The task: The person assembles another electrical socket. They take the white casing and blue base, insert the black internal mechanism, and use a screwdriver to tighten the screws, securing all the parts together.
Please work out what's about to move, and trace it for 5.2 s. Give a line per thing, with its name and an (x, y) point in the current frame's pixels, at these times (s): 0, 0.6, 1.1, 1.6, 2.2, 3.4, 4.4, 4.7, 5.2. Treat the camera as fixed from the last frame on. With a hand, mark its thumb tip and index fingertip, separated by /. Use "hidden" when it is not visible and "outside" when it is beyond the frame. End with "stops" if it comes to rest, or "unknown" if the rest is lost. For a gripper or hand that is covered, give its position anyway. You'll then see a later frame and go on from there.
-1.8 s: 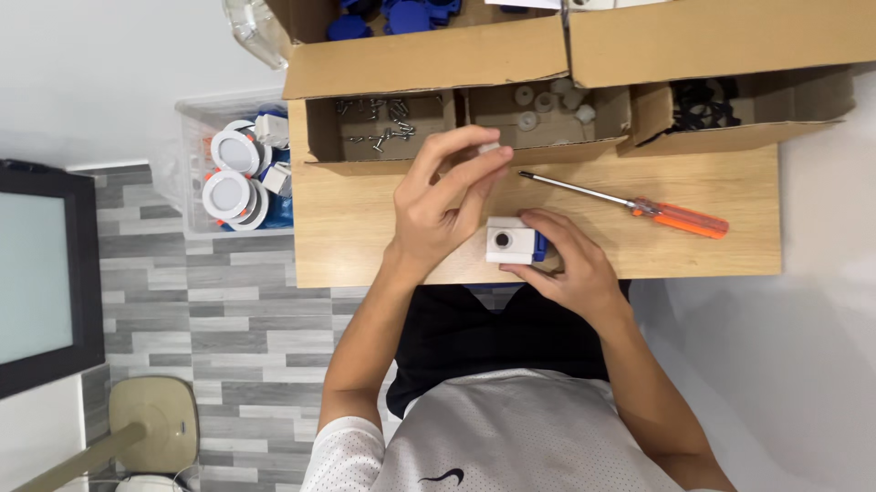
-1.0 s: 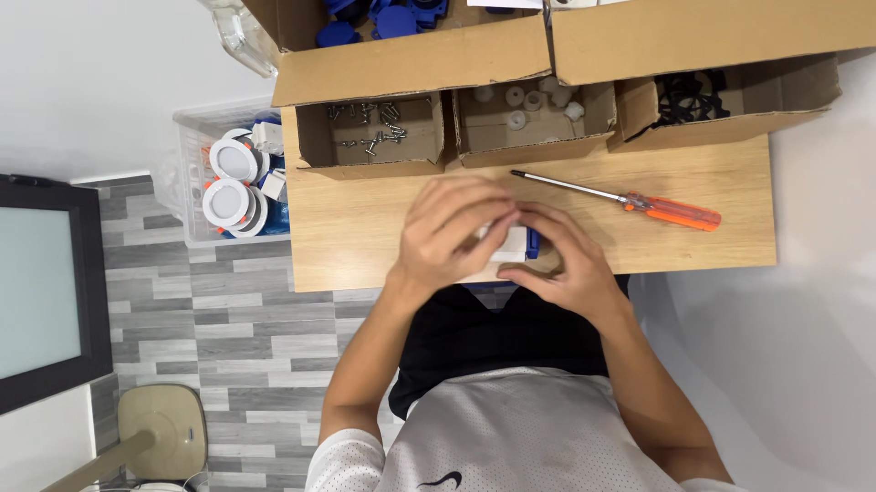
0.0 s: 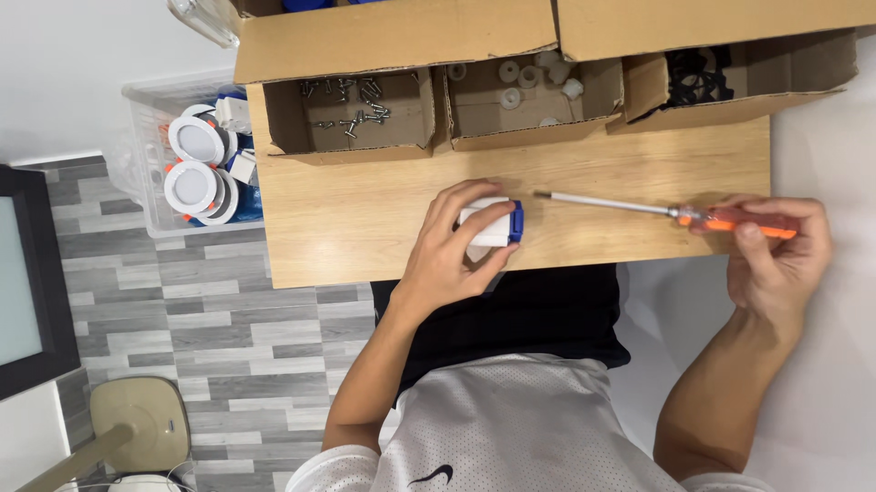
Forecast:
orange-handled screwdriver: (682, 213) (655, 238) (651, 241) stops
right hand: (745, 223)/(756, 212) (719, 237)/(725, 227) (707, 242)/(705, 231) (688, 263)/(708, 249) (693, 253)/(694, 238) (680, 273)/(704, 211) (692, 242)/(688, 234) (687, 263)/(701, 243) (689, 256)/(696, 245)

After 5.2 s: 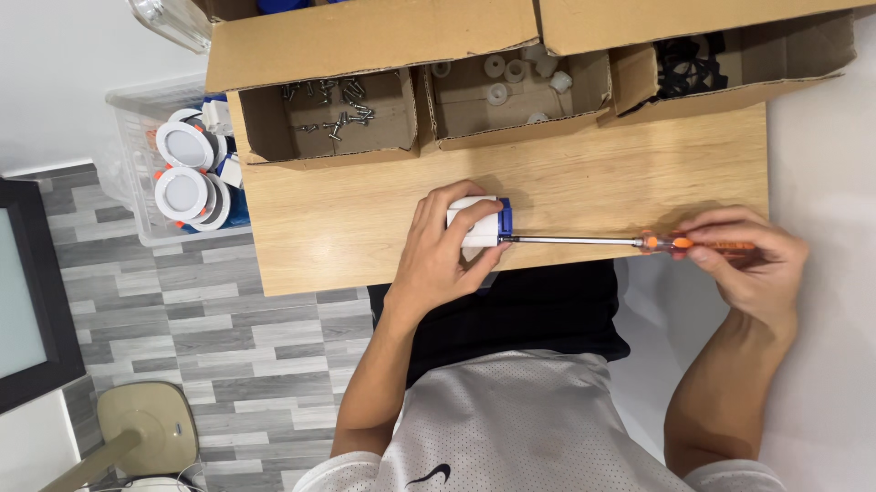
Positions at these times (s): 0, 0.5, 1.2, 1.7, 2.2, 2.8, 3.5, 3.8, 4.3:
orange-handled screwdriver: (647, 242) (647, 242) (644, 246) (645, 244) (651, 242) (651, 245) (649, 246) (653, 244) (668, 248)
small silver screw: (502, 239) (502, 239) (502, 238) (502, 238) (505, 239) (505, 239) (504, 240) (509, 239) (519, 247)
left hand: (507, 239)/(497, 204) (508, 239)/(498, 204) (507, 239)/(497, 203) (507, 239)/(497, 203) (507, 238)/(497, 204) (508, 238)/(498, 204) (507, 239)/(498, 204) (510, 239)/(499, 203) (525, 247)/(522, 242)
right hand: (687, 249)/(694, 238) (688, 237)/(689, 227) (679, 249)/(687, 231) (705, 222)/(682, 232) (686, 260)/(704, 237) (687, 258)/(705, 241) (681, 267)/(698, 253) (685, 266)/(704, 258) (700, 269)/(723, 260)

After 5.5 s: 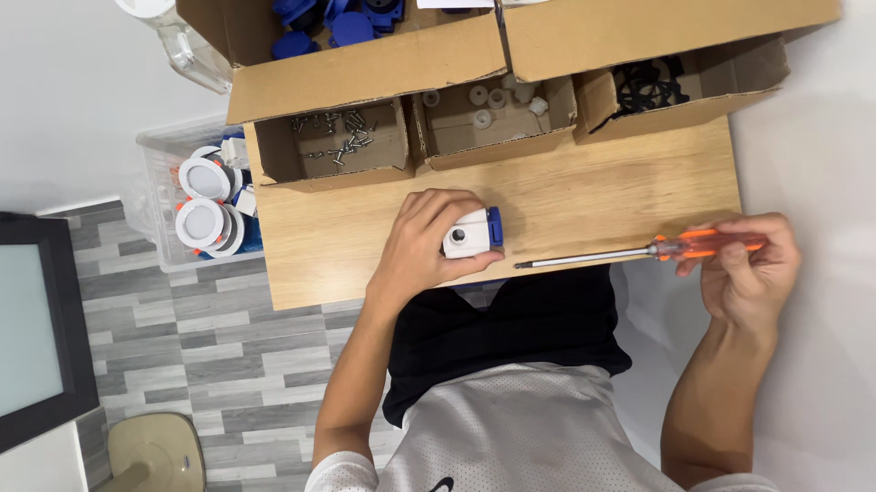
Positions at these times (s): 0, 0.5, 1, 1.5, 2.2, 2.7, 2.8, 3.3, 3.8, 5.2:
orange-handled screwdriver: (661, 249) (639, 239) (630, 243) (623, 251) stops
left hand: (503, 256)/(480, 211) (494, 251)/(483, 228) (498, 256)/(486, 229) stops
right hand: (730, 240)/(727, 234) (699, 236)/(708, 228) (687, 238)/(696, 231) (666, 243)/(664, 239) (668, 232)/(657, 233) (665, 265)/(663, 236) (674, 232)/(650, 240) (660, 261)/(671, 250) (663, 252)/(667, 243) (667, 263)/(679, 247)

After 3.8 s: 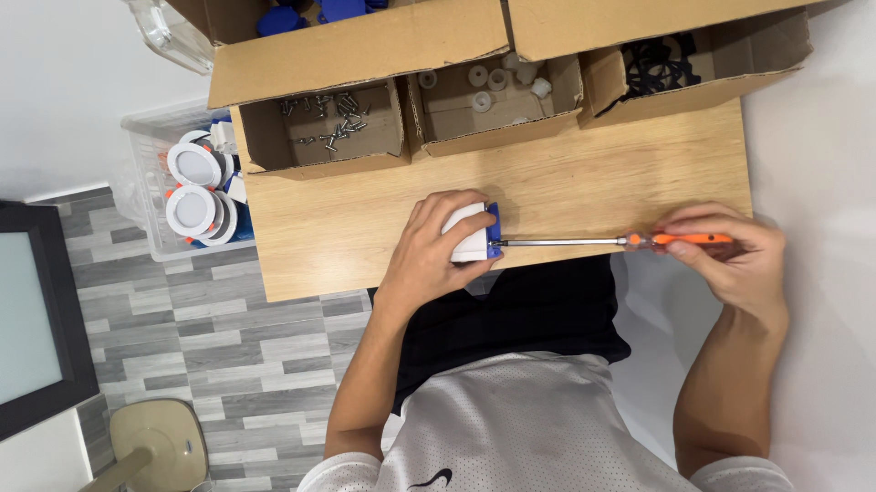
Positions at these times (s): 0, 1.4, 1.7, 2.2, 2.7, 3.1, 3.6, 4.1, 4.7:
right hand: (669, 243)/(673, 234) (673, 254)/(685, 238) (681, 226)/(664, 229) (672, 256)/(686, 233) (676, 253)/(686, 236) (673, 239)/(660, 227) (664, 268)/(678, 227) (674, 251)/(680, 242) (685, 254)/(688, 245)

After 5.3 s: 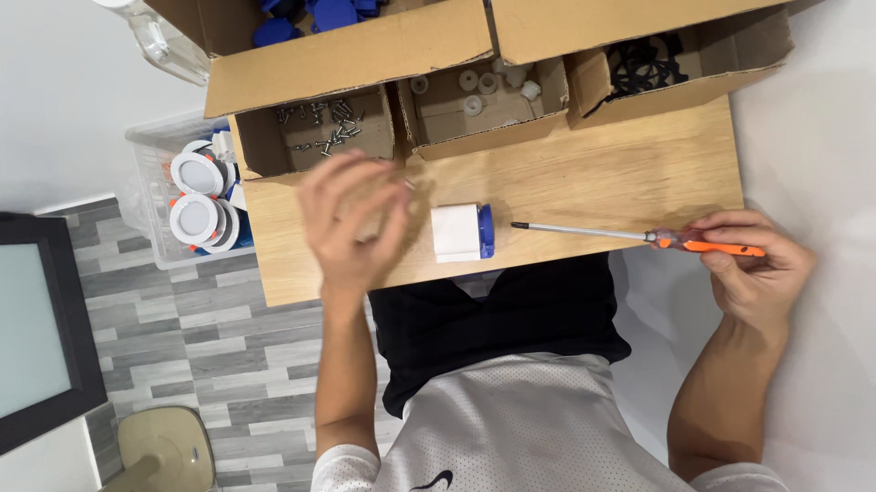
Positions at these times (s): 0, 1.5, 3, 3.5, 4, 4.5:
orange-handled screwdriver: (658, 238) (649, 238) (631, 253) (629, 260) (627, 255) (631, 250)
left hand: (408, 193)/(400, 190) (499, 252)/(478, 227) (488, 254)/(502, 232) stops
right hand: (706, 251)/(709, 237) (716, 240)/(719, 228) (673, 269)/(674, 241) (670, 252)/(666, 238) (684, 238)/(662, 231) (673, 263)/(687, 244)

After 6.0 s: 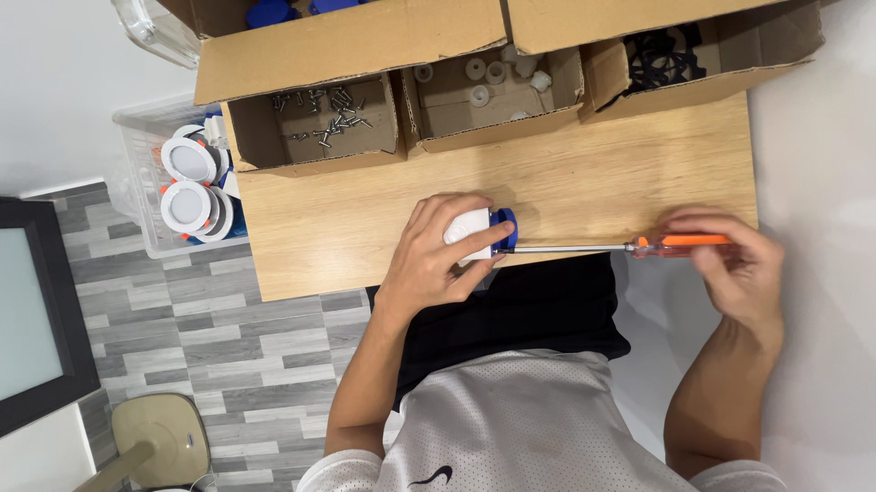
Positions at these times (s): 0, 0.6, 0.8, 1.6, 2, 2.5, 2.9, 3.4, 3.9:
orange-handled screwdriver: (638, 247) (640, 249) (637, 254) (641, 253) (640, 252) (641, 248) (638, 254) (649, 252) (671, 259)
left hand: (499, 249)/(508, 228) (500, 250)/(509, 229) (500, 251)/(508, 228) (499, 250)/(508, 229) (502, 251)/(509, 228) (495, 251)/(508, 229) (492, 249)/(508, 229) (498, 246)/(506, 232) (482, 241)/(473, 238)
right hand: (695, 247)/(676, 227) (679, 261)/(694, 245) (693, 242)/(670, 233) (682, 248)/(680, 238) (695, 265)/(680, 232) (677, 264)/(696, 249) (682, 254)/(676, 239) (686, 272)/(702, 258) (710, 278)/(728, 269)

